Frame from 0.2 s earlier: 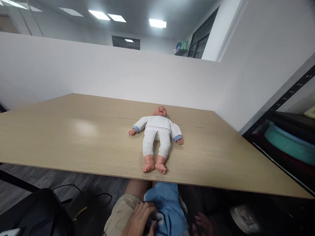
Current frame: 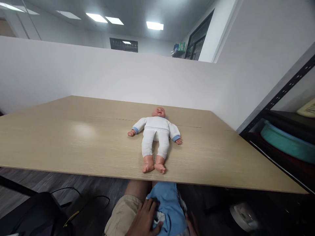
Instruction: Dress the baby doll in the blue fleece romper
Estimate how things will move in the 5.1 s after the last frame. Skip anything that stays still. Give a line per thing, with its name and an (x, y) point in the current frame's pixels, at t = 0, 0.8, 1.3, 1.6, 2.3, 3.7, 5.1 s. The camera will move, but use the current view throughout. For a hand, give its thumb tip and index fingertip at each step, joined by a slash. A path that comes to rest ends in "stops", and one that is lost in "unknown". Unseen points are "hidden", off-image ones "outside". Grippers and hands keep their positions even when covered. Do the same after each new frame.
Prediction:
blue fleece romper: (167, 208) (162, 202) (161, 126) (164, 117) (171, 114) (163, 121) (158, 153)
left hand: (160, 226)/(160, 205) (153, 217)/(157, 181) (163, 108)/(158, 108) (162, 96)/(159, 99) (164, 109)/(163, 109) (156, 110)/(156, 112) (151, 153)/(149, 143)

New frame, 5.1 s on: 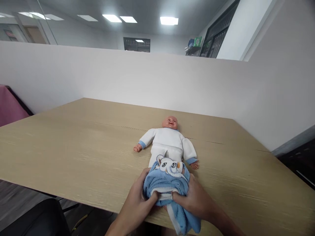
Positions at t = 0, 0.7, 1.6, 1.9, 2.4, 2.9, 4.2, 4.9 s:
blue fleece romper: (168, 187) (171, 166) (167, 182) (166, 171) (165, 174) (170, 177) (176, 174) (175, 172)
left hand: (159, 188)/(157, 169) (161, 163)/(161, 161) (154, 184)/(154, 177) (152, 168)/(153, 165) (147, 172)/(151, 163) (170, 167)/(171, 156) (169, 173)/(177, 172) (169, 169)/(176, 168)
right hand: (171, 194)/(169, 175) (172, 165)/(171, 164) (167, 183)/(163, 175) (167, 173)/(167, 168) (176, 173)/(173, 166) (184, 173)/(176, 162) (189, 161)/(181, 159) (193, 177)/(182, 179)

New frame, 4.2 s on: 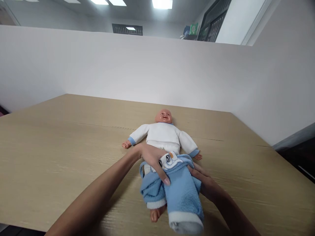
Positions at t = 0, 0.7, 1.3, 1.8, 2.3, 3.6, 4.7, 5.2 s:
blue fleece romper: (172, 186) (170, 184) (169, 181) (172, 199) (173, 200) (164, 172) (160, 160) (159, 165)
left hand: (164, 189)/(173, 185) (164, 183)/(173, 177) (169, 189)/(176, 182) (172, 197)/(174, 186) (172, 203)/(177, 174) (155, 157)/(152, 156) (151, 136)/(151, 137) (142, 147)/(145, 147)
right hand: (188, 168)/(178, 163) (193, 191)/(180, 190) (186, 185)/(180, 174) (180, 212)/(185, 203) (186, 212)/(188, 197) (175, 154)/(177, 154) (176, 141)/(176, 145) (180, 150)/(176, 146)

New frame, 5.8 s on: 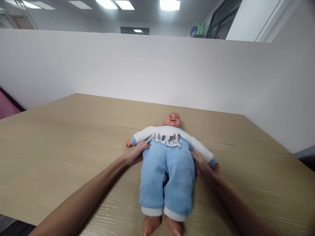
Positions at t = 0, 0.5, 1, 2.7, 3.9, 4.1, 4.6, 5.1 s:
left hand: (150, 147)/(150, 147) (154, 140)/(153, 143) (152, 144)/(153, 144) (153, 138)/(154, 141) (150, 137)/(151, 138) (149, 135)/(150, 134) (149, 137)/(151, 135) (142, 140)/(144, 138)

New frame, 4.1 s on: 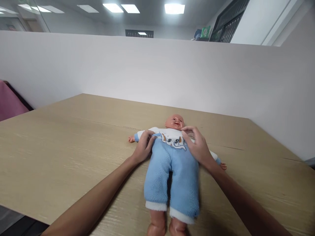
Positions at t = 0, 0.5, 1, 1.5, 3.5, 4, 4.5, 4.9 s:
left hand: (155, 137)/(156, 136) (155, 139)/(157, 136) (149, 142)/(150, 140) (150, 133)/(150, 135) unknown
right hand: (183, 133)/(182, 131) (151, 133)/(149, 131) (162, 130)/(154, 127) (159, 137)/(161, 140) (171, 129)/(171, 131) (172, 128)/(172, 131) (174, 134)/(177, 134) (207, 158)/(210, 147)

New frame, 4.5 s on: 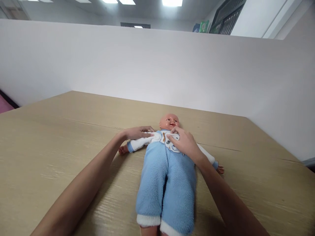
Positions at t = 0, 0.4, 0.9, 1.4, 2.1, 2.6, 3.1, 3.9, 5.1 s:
left hand: (154, 136)/(156, 135) (151, 130)/(155, 131) (191, 148)/(190, 145) (190, 150)/(194, 139) (187, 139)/(181, 141) (183, 134)/(180, 135) (181, 135)/(178, 135) (159, 140)/(160, 137) (151, 146)/(151, 151)
right hand: (169, 135)/(171, 135) (204, 161)/(207, 149) (208, 165)/(213, 154) (187, 149)/(191, 144) unknown

